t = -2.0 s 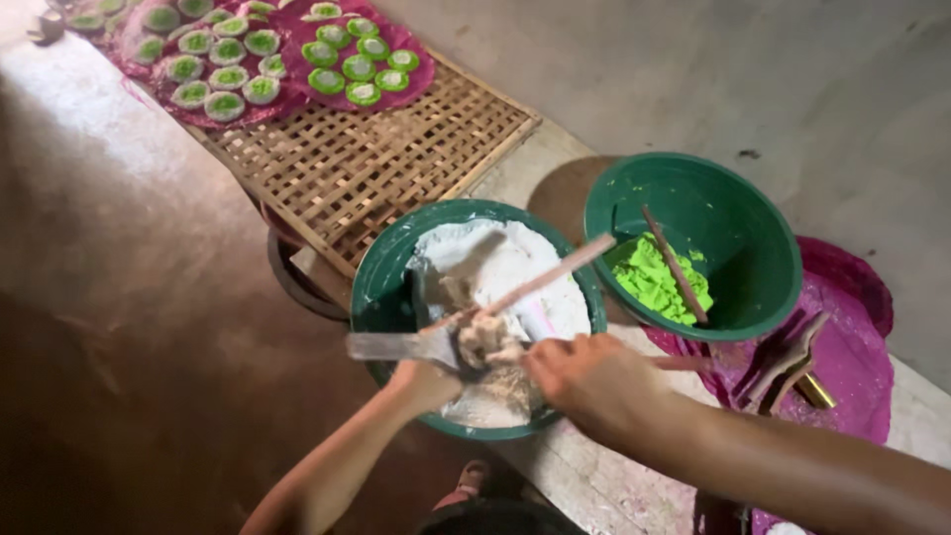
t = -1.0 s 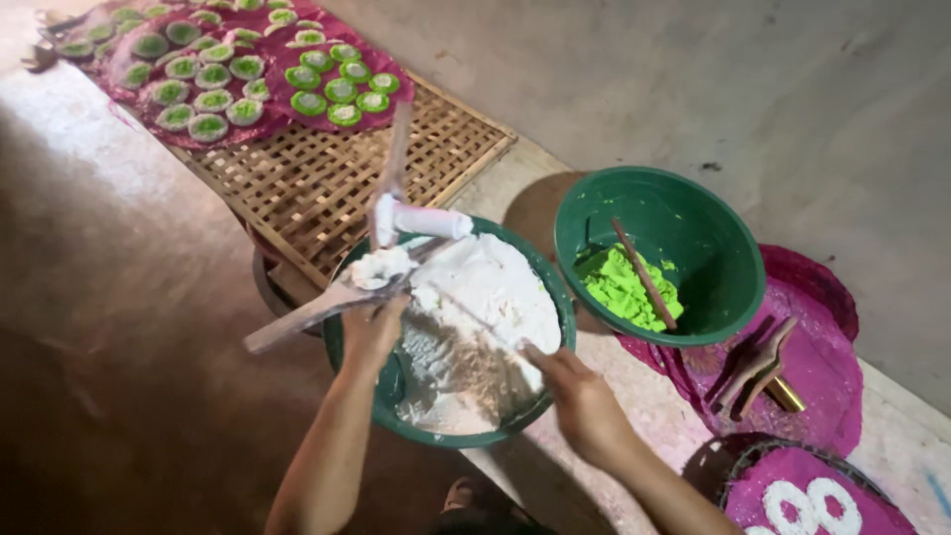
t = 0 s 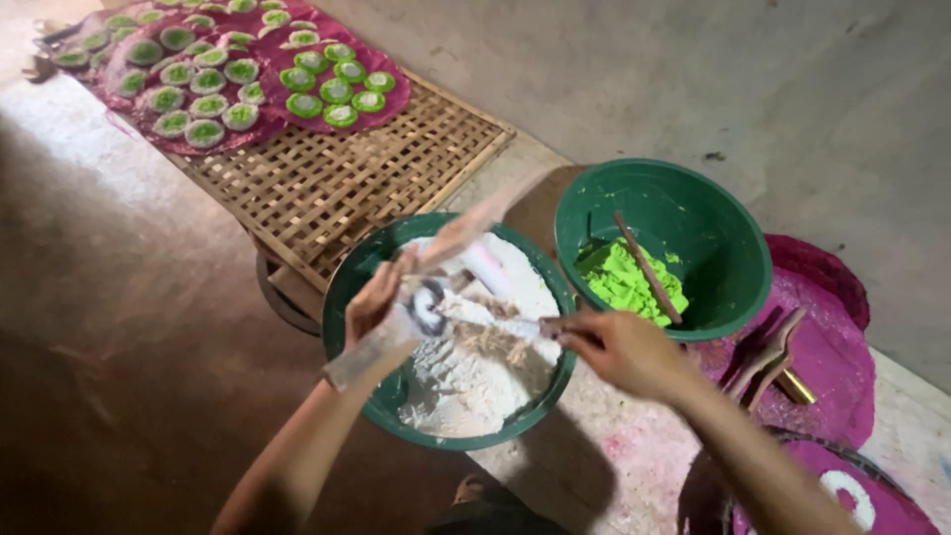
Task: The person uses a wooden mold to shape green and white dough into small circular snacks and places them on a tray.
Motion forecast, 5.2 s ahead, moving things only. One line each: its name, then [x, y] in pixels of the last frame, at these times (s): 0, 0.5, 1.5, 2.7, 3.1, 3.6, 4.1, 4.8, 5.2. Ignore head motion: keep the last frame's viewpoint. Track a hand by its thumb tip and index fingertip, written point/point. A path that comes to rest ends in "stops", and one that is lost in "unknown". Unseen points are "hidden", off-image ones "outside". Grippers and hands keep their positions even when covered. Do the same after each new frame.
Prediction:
wooden mold base with brass barrel: [421, 309] [396, 336] [387, 303] [402, 297] [470, 339] [458, 326] [373, 287] outside outside
wooden mold plunger with white peg: [453, 241] [432, 282] [405, 243] [353, 171] [469, 237] [467, 223] [397, 212] outside outside
flat wooden spatula for white dough: [542, 328] [537, 334] [536, 334] [453, 433] stops
left hand: [451, 306]/[437, 252] [428, 345]/[417, 305] [419, 307]/[414, 272] [401, 264]/[360, 238] [468, 311]/[440, 275] [462, 301]/[447, 265] [410, 315]/[407, 286] outside outside
right hand: [558, 340]/[537, 324] [574, 353]/[546, 338] [571, 357]/[543, 334] [515, 357]/[494, 328] [483, 316]/[475, 295] [493, 318]/[464, 286] [503, 359]/[489, 330] outside/[878, 510] outside

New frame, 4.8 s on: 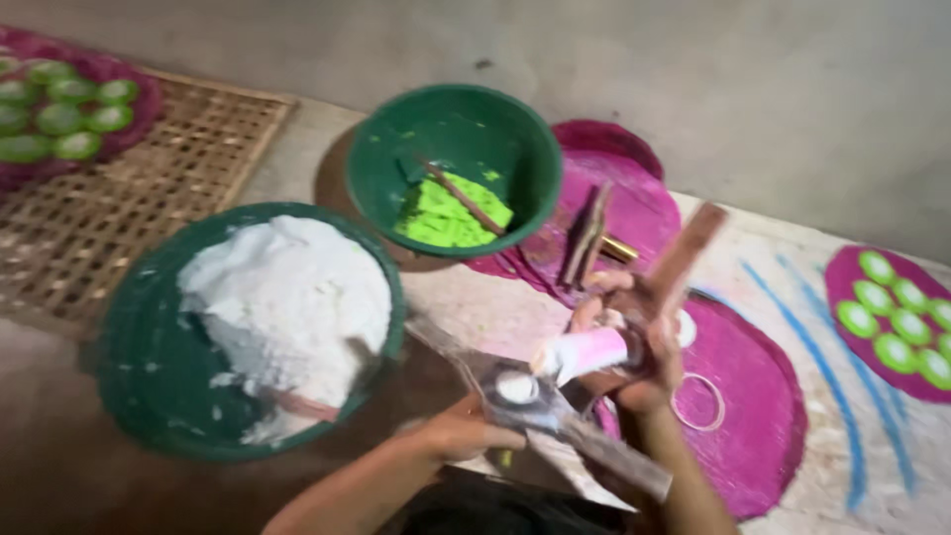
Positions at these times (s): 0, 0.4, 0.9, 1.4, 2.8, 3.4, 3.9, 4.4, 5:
wooden mold base with brass barrel: [517, 395] [642, 468] [684, 420] [792, 415] [756, 408] [691, 390] [686, 365] [646, 361] [658, 346]
wooden mold plunger with white peg: [642, 334] outside [767, 454] [855, 480] [813, 470] [748, 378] [734, 349] [681, 350] [696, 346]
round tray with pink mesh mat: [706, 404] [706, 404] [706, 404] [673, 406] [691, 388] stops
thin pale shaping ring: [697, 403] [697, 403] [697, 403] [697, 403] [641, 378] [659, 362] stops
left hand: [525, 435]/[544, 402] [662, 502]/[665, 466] [697, 440]/[677, 396] [582, 418]/[564, 369] [624, 369]/[611, 365] [641, 309]/[657, 291] [621, 293]/[633, 276] [578, 279]/[594, 281] [602, 272]/[615, 277]
right hand: [658, 328]/[602, 285] outside/[815, 532] outside/[725, 453] [800, 521]/[797, 485] [759, 509]/[769, 478] [781, 413]/[738, 449] [772, 380]/[752, 435] [719, 365]/[703, 396] [725, 365]/[728, 409]

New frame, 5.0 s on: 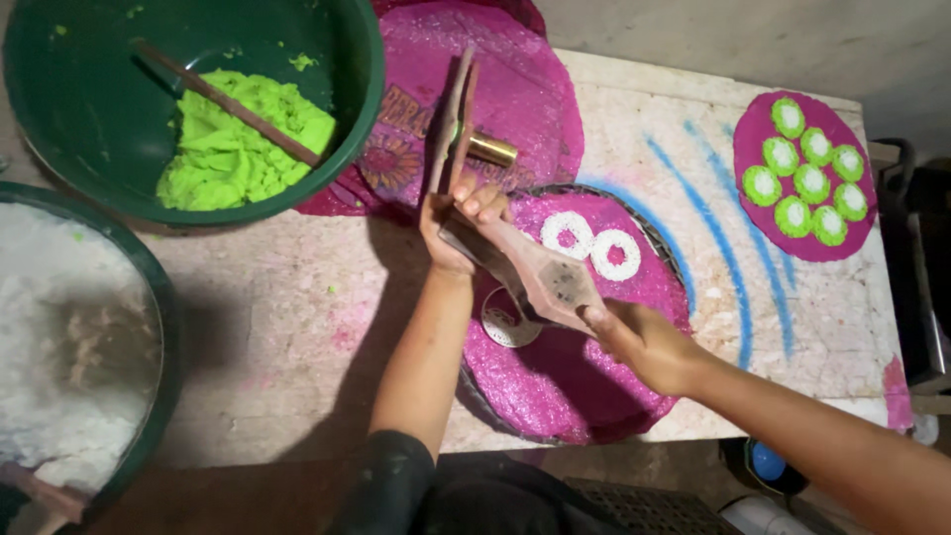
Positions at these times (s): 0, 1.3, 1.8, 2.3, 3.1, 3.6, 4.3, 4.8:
wooden mold base with brass barrel: [514, 288] [729, 358] [708, 353] [578, 287] [567, 260] [609, 286] [724, 336] [700, 343]
wooden mold plunger with white peg: [559, 282] [797, 397] [764, 387] [628, 265] [604, 253] [651, 282] [767, 358] [745, 363]
thin pale shaping ring: [511, 317] [557, 297] [573, 284] [569, 284] [569, 284] [569, 284] [596, 362] [596, 406]
left hand: [437, 196]/[455, 202] [556, 333]/[537, 254] [583, 314]/[556, 228] [517, 176]/[539, 184] [500, 158]/[517, 172] [544, 210]/[571, 213] [563, 383]/[553, 298] [546, 401]/[529, 318]
right hand: [589, 307]/[599, 343] [820, 453]/[728, 379] [783, 427]/[700, 394] [658, 288]/[648, 341] [627, 274]/[625, 291] [692, 307]/[673, 323] [790, 400]/[710, 383] [765, 415]/[691, 393]

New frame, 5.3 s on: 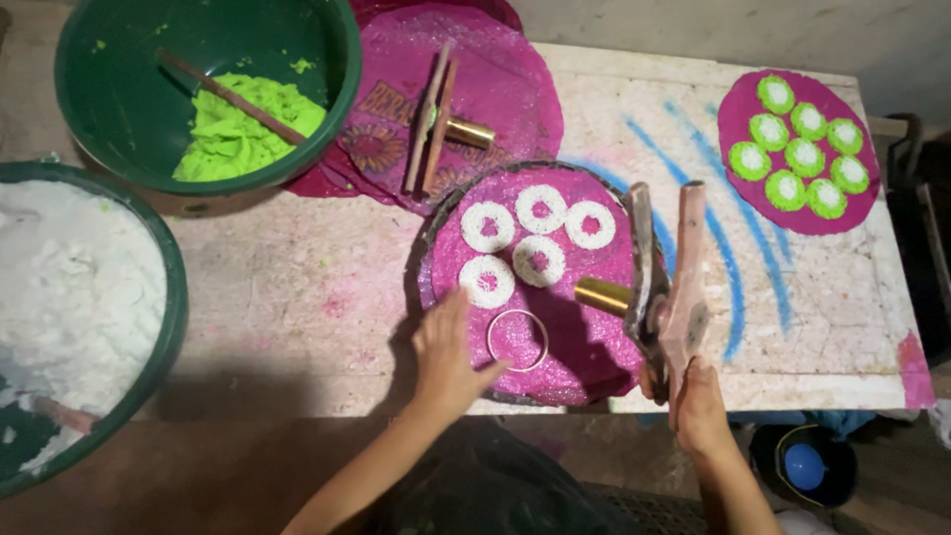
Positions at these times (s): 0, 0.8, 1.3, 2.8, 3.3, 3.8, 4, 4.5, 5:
wooden mold base with brass barrel: [643, 305] [639, 308] [626, 299] [470, 278] [560, 277] [628, 303] [642, 307] [648, 314] [649, 316]
wooden mold plunger with white peg: [687, 320] [682, 322] [666, 311] [497, 265] [587, 263] [657, 307] [668, 312] [674, 320] [674, 323]
thin pale shaping ring: [517, 339] [517, 339] [475, 307] [486, 299] [479, 299] [487, 300] stops
left hand: [505, 361]/[458, 291] [493, 312]/[455, 248] [506, 329]/[473, 269] [373, 204]/[397, 224] [480, 284]/[465, 252] [501, 330]/[507, 301] [499, 327]/[510, 293] [501, 326]/[512, 303] [500, 315]/[510, 285]
right hand: [707, 357]/[648, 352] [701, 360]/[648, 326] [687, 352]/[630, 351] [527, 283]/[538, 285] [624, 285]/[615, 310] [681, 346]/[633, 356] [691, 355]/[637, 364] [693, 363]/[637, 371] [692, 364]/[639, 366]

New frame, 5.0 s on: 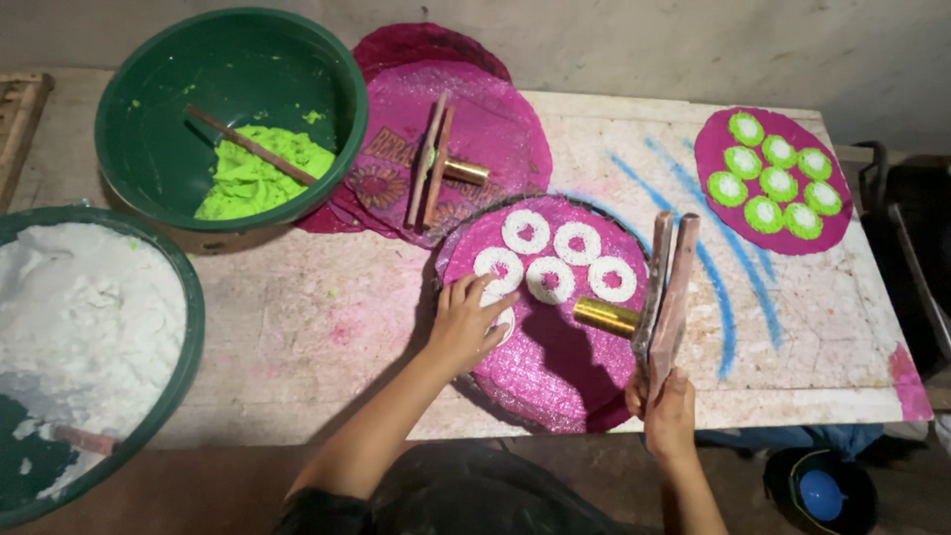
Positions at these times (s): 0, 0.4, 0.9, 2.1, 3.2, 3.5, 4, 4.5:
wooden mold base with brass barrel: [645, 327] [637, 324] [641, 319] [615, 353] outside outside outside outside
wooden mold plunger with white peg: [669, 333] [661, 330] [665, 325] [644, 364] [123, 422] outside outside outside
flat wooden spatula for white dough: [82, 438] [82, 438] [82, 438] [82, 438] [82, 438] [82, 438] [109, 402] [132, 369]
thin pale shaping ring: [489, 320] [486, 319] [483, 320] [551, 364] hidden hidden hidden hidden
left hand: [503, 331]/[511, 302] [497, 332]/[505, 308] [494, 326]/[502, 299] [575, 392]/[571, 310] outside outside outside outside
right hand: [688, 370]/[639, 377] [678, 367]/[634, 380] [682, 364]/[635, 372] [649, 410]/[640, 395] [162, 374]/[122, 344] outside [85, 377]/[87, 373] [173, 349]/[138, 365]

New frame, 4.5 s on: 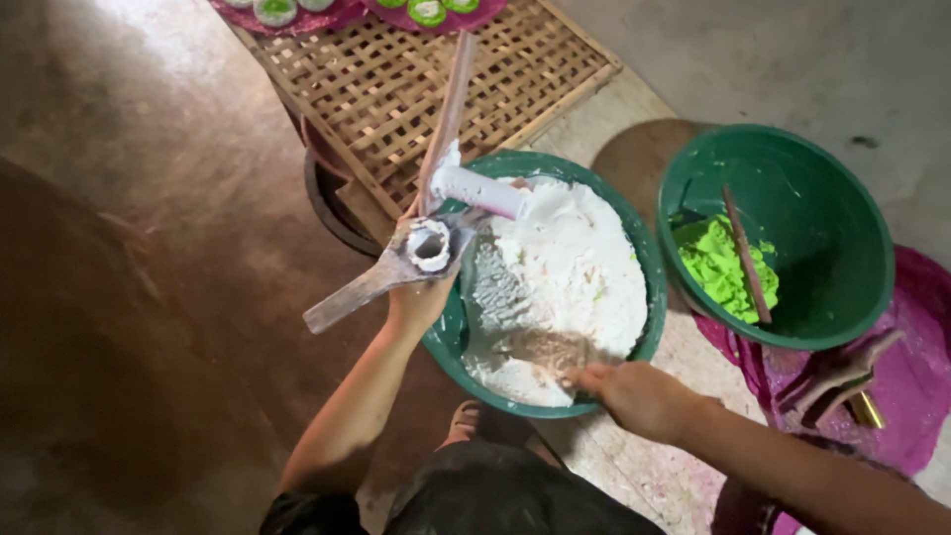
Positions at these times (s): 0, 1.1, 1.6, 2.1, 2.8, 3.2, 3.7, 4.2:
wooden mold base with brass barrel: [428, 247] [520, 313] [525, 298] [515, 291] [495, 241] [486, 202] [633, 396] outside
wooden mold plunger with white peg: [437, 178] [577, 269] [586, 252] [585, 236] [529, 165] [507, 136] [818, 426] outside
flat wooden spatula for white dough: [572, 379] [706, 334] [769, 321] [755, 350] [603, 333] [588, 343] [516, 373] [516, 373]
left hand: [465, 242]/[441, 209] [552, 338]/[560, 283] [545, 336]/[552, 279] [538, 320]/[545, 251] [524, 238]/[492, 162] [501, 217]/[487, 166] [628, 450]/[661, 425] outside
right hand: [607, 394]/[567, 371] [597, 350]/[592, 334] [646, 340]/[635, 327] [630, 339]/[626, 325] [608, 352]/[597, 319] [587, 354]/[581, 322] [896, 444]/[824, 294] outside

